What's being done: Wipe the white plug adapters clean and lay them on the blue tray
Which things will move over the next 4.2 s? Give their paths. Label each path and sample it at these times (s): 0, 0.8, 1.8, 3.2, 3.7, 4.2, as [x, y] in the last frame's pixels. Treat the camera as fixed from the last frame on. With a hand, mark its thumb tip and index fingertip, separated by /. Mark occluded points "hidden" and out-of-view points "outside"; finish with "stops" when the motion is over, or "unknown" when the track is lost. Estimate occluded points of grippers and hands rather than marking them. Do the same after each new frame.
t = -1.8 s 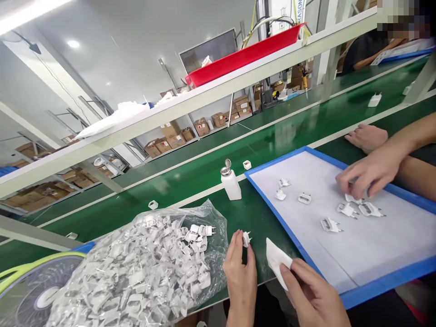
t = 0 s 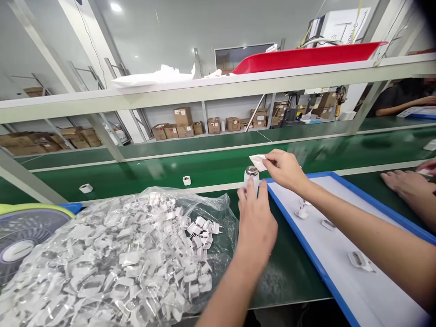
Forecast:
white wiping cloth: [258, 162] [263, 152] [263, 158] [272, 160] [269, 155] [270, 156]
left hand: [257, 215]/[266, 185] [244, 191]/[259, 170] [253, 193]/[260, 169] [256, 199]/[261, 169] stops
right hand: [264, 161]/[264, 169] [265, 149]/[266, 154] [265, 156]/[266, 156] [274, 156]/[276, 156] [272, 151]/[273, 152] [272, 152]/[273, 153]

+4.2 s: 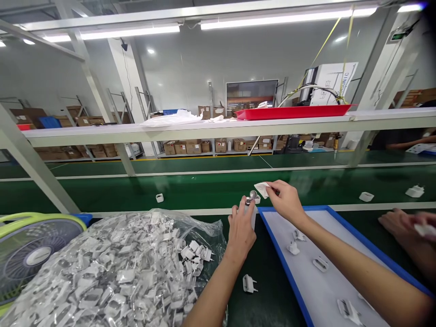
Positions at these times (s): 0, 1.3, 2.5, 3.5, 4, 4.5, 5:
white wiping cloth: [262, 189] [262, 190] [267, 198] stops
left hand: [244, 226]/[255, 200] [244, 228]/[255, 200] [254, 199]/[252, 197] stops
right hand: [263, 186]/[264, 185] [264, 187]/[265, 186] [270, 195]/[271, 197] stops

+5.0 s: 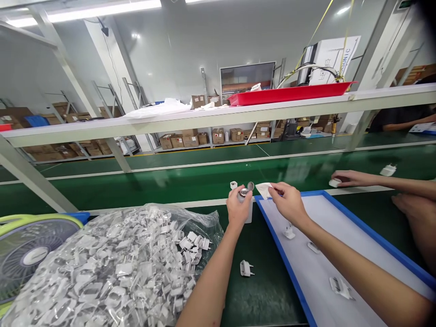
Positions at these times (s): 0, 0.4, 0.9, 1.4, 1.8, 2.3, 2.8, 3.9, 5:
white wiping cloth: [264, 190] [263, 192] [263, 191] [263, 193] [269, 193] [255, 199] [255, 199] [252, 210] [268, 206]
left hand: [250, 192]/[246, 186] [250, 192]/[247, 186] [251, 193]/[247, 186] [252, 194]/[247, 186] [253, 198]/[239, 183] [251, 197]/[247, 194] [249, 194]/[246, 190] [253, 210]/[246, 199] [251, 212]/[250, 200]
right hand: [266, 187]/[267, 188] [265, 188]/[267, 189] [265, 189]/[266, 189] [265, 191]/[267, 192] [270, 195]/[264, 184] [251, 191]/[252, 194] [250, 189]/[251, 191] [248, 189]/[249, 189] [272, 196]/[270, 196]

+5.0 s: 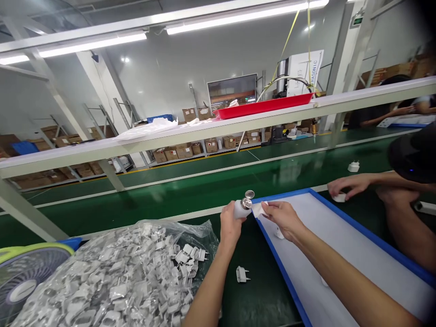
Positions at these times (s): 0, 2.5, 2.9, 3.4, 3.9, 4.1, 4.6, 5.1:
white wiping cloth: [258, 210] [261, 220] [259, 217] [257, 218] [258, 227] [262, 240] [270, 301] [255, 303]
white dispenser bottle with metal cap: [241, 209] [237, 213] [240, 212] [233, 211] stops
white plug adapter: [241, 274] [241, 274] [241, 274] [241, 274] [241, 274] [241, 274] [248, 283] [249, 299]
left hand: [243, 218]/[240, 206] [235, 220]/[246, 208] [237, 223]/[243, 212] [239, 215]/[232, 204] [231, 219]/[223, 204] [237, 252]/[239, 244] [239, 293]/[248, 274] [238, 308]/[251, 286]
right hand: [260, 200]/[259, 200] [260, 208]/[256, 209] [259, 207]/[256, 209] [259, 211]/[256, 211] [259, 225]/[255, 222] [265, 240]/[258, 232] [272, 300]/[267, 293] [268, 325]/[251, 295]

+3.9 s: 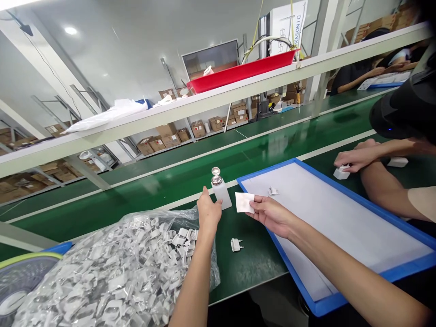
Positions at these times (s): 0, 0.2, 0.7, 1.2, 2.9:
white wiping cloth: [245, 203] [248, 214] [259, 263] [247, 267] [278, 256]
white plug adapter: [236, 244] [236, 244] [240, 251] [242, 264] [242, 257]
left hand: [220, 199]/[210, 187] [227, 228]/[228, 221] [233, 261]/[240, 245] [232, 273]/[243, 254] [247, 260]/[246, 249]
right hand: [245, 201]/[241, 198] [252, 213]/[245, 207] [260, 262]/[257, 257] [259, 281]/[242, 262] [281, 271]/[277, 260]

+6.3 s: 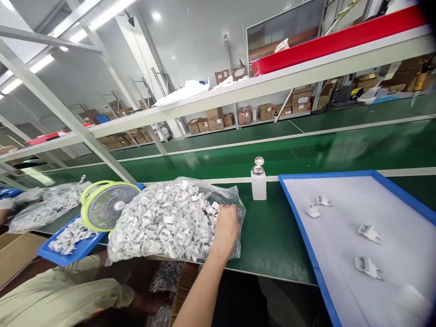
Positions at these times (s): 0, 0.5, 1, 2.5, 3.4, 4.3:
white wiping cloth: hidden [313, 277] [277, 251] [274, 249] [320, 278] [287, 259]
white plug adapter: hidden [252, 222] [273, 253] [276, 265] [279, 279] [274, 258]
left hand: [236, 214]/[243, 216] [246, 227]/[251, 220] [265, 256]/[277, 253] [260, 256]/[278, 252] [268, 263]/[269, 261] [276, 249]/[271, 259]

